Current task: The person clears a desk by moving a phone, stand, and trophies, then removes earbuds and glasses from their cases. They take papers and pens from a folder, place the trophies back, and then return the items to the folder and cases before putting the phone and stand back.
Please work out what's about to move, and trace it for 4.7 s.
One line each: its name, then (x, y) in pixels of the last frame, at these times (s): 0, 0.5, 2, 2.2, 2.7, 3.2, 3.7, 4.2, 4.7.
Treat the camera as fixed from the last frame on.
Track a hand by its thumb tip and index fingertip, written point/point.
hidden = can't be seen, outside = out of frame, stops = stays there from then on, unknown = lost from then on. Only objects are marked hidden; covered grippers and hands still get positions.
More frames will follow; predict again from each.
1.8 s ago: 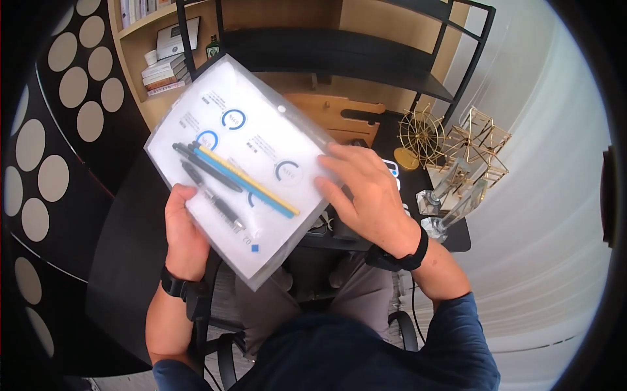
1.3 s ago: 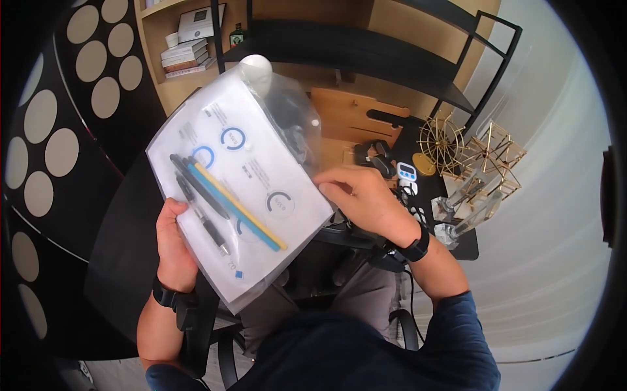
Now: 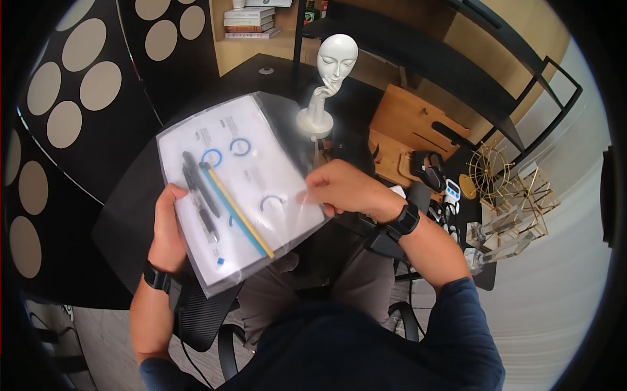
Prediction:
translucent plastic folder: (240, 191) (241, 150) (203, 91) (249, 134) (255, 157) (282, 155) stops
printed white papers: (243, 186) (248, 145) (270, 164) (277, 155) stops
bunch of pens and pencils: (216, 200) (257, 137) (281, 149) stops
left hand: (184, 188)/(207, 174) (191, 127)/(203, 133) (139, 72)/(162, 68) (204, 124)/(215, 128) (223, 146)/(218, 155) (280, 143)/(266, 138) (374, 154)/(374, 149) (389, 181)/(402, 175) (364, 217)/(374, 217)
right hand: (299, 198)/(309, 207) (296, 151)/(305, 157) (317, 157)/(316, 157) (320, 154)/(321, 153) (382, 188)/(382, 187) (420, 206)/(419, 205) (464, 213)/(463, 212) (460, 217)/(459, 215) (450, 213)/(448, 207)

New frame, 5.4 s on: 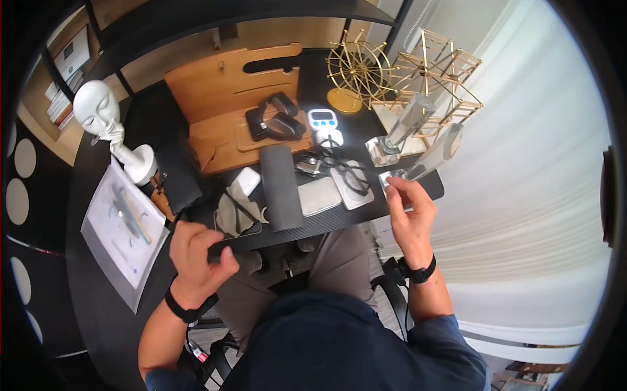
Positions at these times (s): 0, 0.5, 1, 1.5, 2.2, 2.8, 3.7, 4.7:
crystal trophy with angled top: (427, 163) (423, 165) (441, 159) (340, 125) (137, 77) (158, 95) (158, 99) (156, 104)
crystal column trophy: (401, 131) (401, 131) (401, 131) (401, 131) (404, 129) (404, 128) (360, 79) (320, 71)
left hand: (223, 248)/(217, 238) (348, 249)/(348, 239) (422, 208)/(407, 175) (359, 162)/(345, 158) (149, 75)/(133, 79) (169, 100)/(154, 98) (166, 103)/(151, 100) (165, 107)/(152, 101)
right hand: (391, 187)/(391, 180) (404, 176)/(412, 168) (409, 180)/(417, 168) (390, 186)/(398, 156) (394, 138)/(405, 134) (393, 140)/(401, 136) (346, 90)/(364, 85) (313, 87)/(328, 84)

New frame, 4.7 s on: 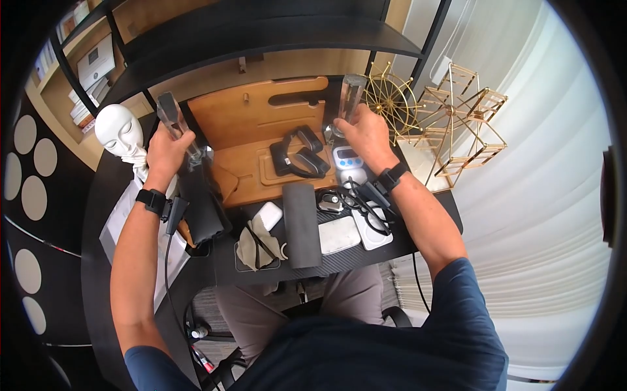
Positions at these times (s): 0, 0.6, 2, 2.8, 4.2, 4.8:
dark wristwatches: (299, 154) (299, 154) (299, 154) (295, 157) (201, 47) (203, 46)
left hand: (190, 134)/(177, 125) (193, 134)/(176, 127) (217, 231)/(210, 228) (283, 318)/(270, 321) (275, 305)/(262, 307) (276, 307)/(264, 307)
right hand: (339, 122)/(353, 119) (336, 123)/(351, 118) (325, 173)/(324, 155) (316, 174)/(315, 168) (203, 51)/(206, 45) (205, 63)/(207, 48)

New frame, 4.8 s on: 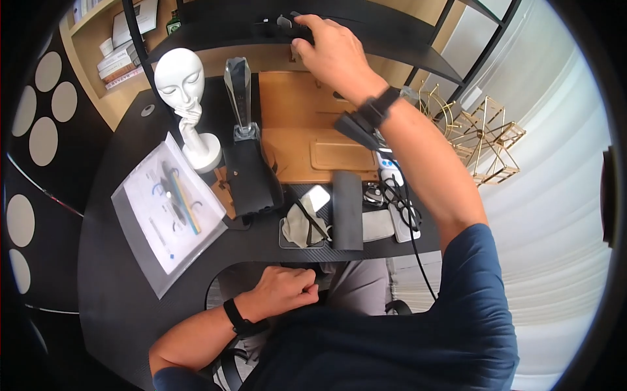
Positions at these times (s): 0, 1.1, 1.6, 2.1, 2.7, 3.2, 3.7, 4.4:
gray glasses case: (348, 210) (348, 210) (351, 205) (349, 205) (353, 202) (364, 198) (370, 211) (368, 221)
black-framed eyeglasses: (403, 204) (400, 201) (403, 202) (403, 205) (401, 208) (396, 200) (381, 211) (380, 220)
left hand: (314, 287)/(303, 287) (351, 258)/(344, 243) (361, 226)/(338, 197) (363, 222)/(337, 191) (364, 207)/(333, 184) (369, 196)/(340, 173) (357, 207)/(360, 187) (339, 223)/(366, 203)
right hand: (300, 39)/(301, 27) (407, 216)/(411, 209) (408, 216)/(411, 213) (411, 218)/(414, 214) (409, 221)/(410, 218) (409, 206)/(401, 206) (390, 216)/(381, 220) (393, 227)/(387, 205)

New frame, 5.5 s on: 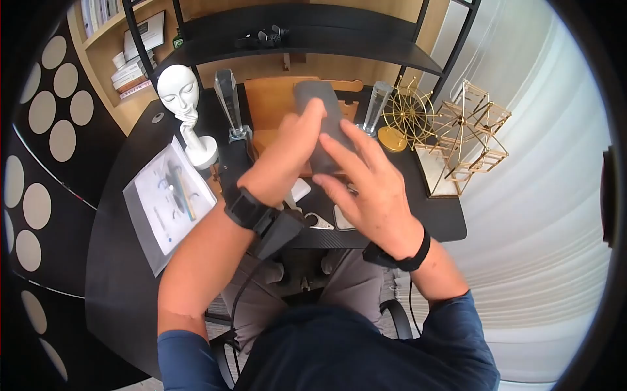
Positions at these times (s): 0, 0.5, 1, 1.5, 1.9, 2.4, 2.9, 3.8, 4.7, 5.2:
gray glasses case: (319, 122) (315, 37) (305, 37) stops
black leather glasses pouch: (236, 164) (236, 164) (236, 164) (236, 164) (236, 164) (236, 164) (243, 166) (261, 154) (293, 157) (292, 165)
dark glasses with beige cleaning cloth: (279, 209) (279, 209) (279, 209) (279, 209) (279, 209) (276, 210) (275, 210) (265, 183) (291, 171) (295, 169)
left hand: (323, 101)/(336, 123) (296, 37)/(303, 59) (217, 168)/(216, 166) (202, 193)/(201, 189) (247, 232)/(241, 222) (241, 185)/(223, 179) (256, 175)/(225, 162) (251, 180)/(226, 162) (290, 175)/(261, 169) (276, 168)/(277, 168)
right hand: (329, 181)/(326, 136) (325, 63)/(321, 32) (303, 46)/(307, 31) (305, 39)/(298, 29) (300, 156)/(305, 154) (282, 202)/(291, 201) (279, 205)/(293, 204) (279, 174)/(295, 185) (294, 174)/(304, 177) (296, 167)/(298, 168)

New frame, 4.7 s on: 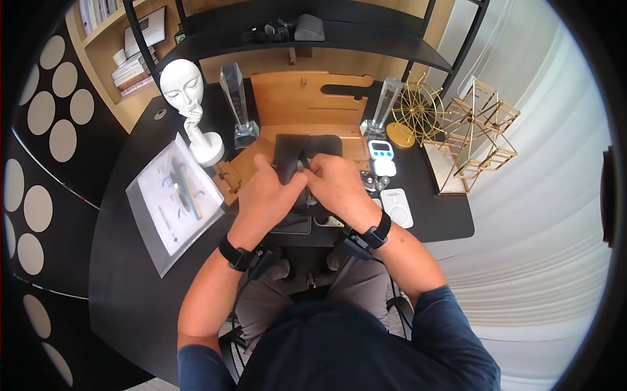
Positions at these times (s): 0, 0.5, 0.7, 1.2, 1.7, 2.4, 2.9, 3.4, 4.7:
black leather glasses pouch: (304, 154) (303, 163) (304, 158) (301, 161) (289, 169) (286, 159) (295, 177) (325, 197) (337, 196)
dark glasses with beige cleaning cloth: (302, 168) (306, 167) (308, 166) (314, 164) (303, 169) hidden hidden hidden hidden
left hand: (301, 173)/(270, 166) (287, 165)/(287, 166) (296, 166)/(303, 160) (284, 165)/(293, 157) (271, 170)/(289, 162) (286, 171)/(296, 162) (291, 181)/(300, 169) (325, 217)/(329, 187) (337, 230)/(330, 208)
right hand: (305, 172)/(314, 175) (307, 164)/(308, 165) (313, 166)/(311, 164) (353, 171)/(354, 157) (331, 179)/(336, 158) (301, 206)/(296, 175) (340, 196)/(348, 165) (335, 221)/(336, 205) (335, 211)/(342, 206)

